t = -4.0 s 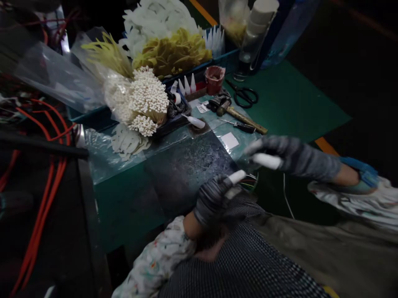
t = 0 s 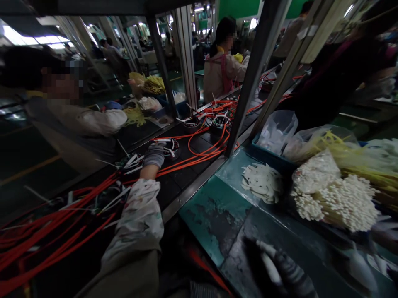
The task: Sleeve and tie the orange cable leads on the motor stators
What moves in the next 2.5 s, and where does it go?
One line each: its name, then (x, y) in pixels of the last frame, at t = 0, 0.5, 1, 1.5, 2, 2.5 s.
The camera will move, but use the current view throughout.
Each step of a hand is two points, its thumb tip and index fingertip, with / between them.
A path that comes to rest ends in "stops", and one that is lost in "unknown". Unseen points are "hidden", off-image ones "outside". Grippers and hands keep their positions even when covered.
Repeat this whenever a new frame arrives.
motor stator with orange cables and white sleeves: hidden hidden hidden (229, 212) (235, 210) (238, 220)
right hand: (265, 260)/(255, 245) (271, 273)/(258, 257) (273, 285)/(259, 265) (197, 290)/(190, 254) (230, 247)/(221, 240) outside

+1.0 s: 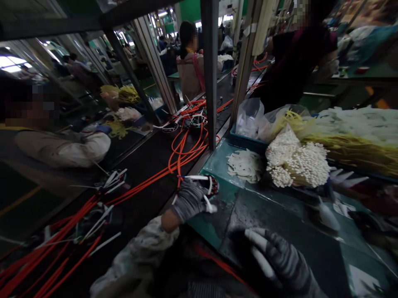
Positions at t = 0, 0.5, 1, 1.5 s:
motor stator with orange cables and white sleeves: hidden (214, 197) (221, 194) (227, 203)
right hand: (259, 246)/(246, 234) (194, 268)/(183, 239) (223, 227)/(215, 224) (274, 275)/outside

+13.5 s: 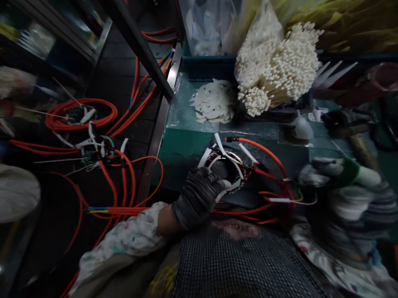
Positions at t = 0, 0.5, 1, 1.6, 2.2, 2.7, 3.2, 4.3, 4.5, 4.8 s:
motor stator with orange cables and white sleeves: (225, 171) (223, 171) (219, 173) (225, 182) (230, 186) (237, 184) (237, 186) (244, 183) (246, 186) (251, 190)
small green circuit board with wires: hidden (241, 179) hidden hidden hidden (236, 202) (238, 202) (247, 197) (254, 198) hidden
left hand: (224, 187)/(227, 184) (215, 201)/(225, 194) (202, 187)/(206, 181) (221, 211)/(222, 167) (223, 204)/(232, 178) (230, 209)/(247, 184) (244, 209)/(245, 185) (247, 201)/(246, 174) (250, 206)/(253, 175) (250, 211)/(252, 181)

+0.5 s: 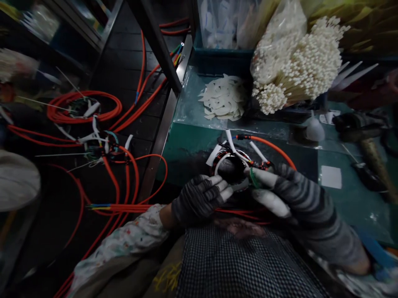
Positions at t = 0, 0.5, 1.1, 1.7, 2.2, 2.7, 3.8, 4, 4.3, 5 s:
motor stator with orange cables and white sleeves: (231, 169) (229, 170) (233, 180) (239, 184) (245, 183) (246, 185) (252, 182) (253, 185) (259, 190) (266, 188)
small green circuit board with wires: (254, 178) hidden hidden hidden (244, 201) (247, 201) (254, 196) (261, 197) hidden hidden
left hand: (223, 198)/(233, 192) (211, 184)/(215, 178) (227, 209)/(233, 165) (230, 202)/(244, 176) (238, 207)/(261, 183) (251, 208)/(255, 183) (254, 200)/(256, 173) (257, 206)/(264, 174) (257, 210)/(265, 180) (264, 205)/(278, 188)

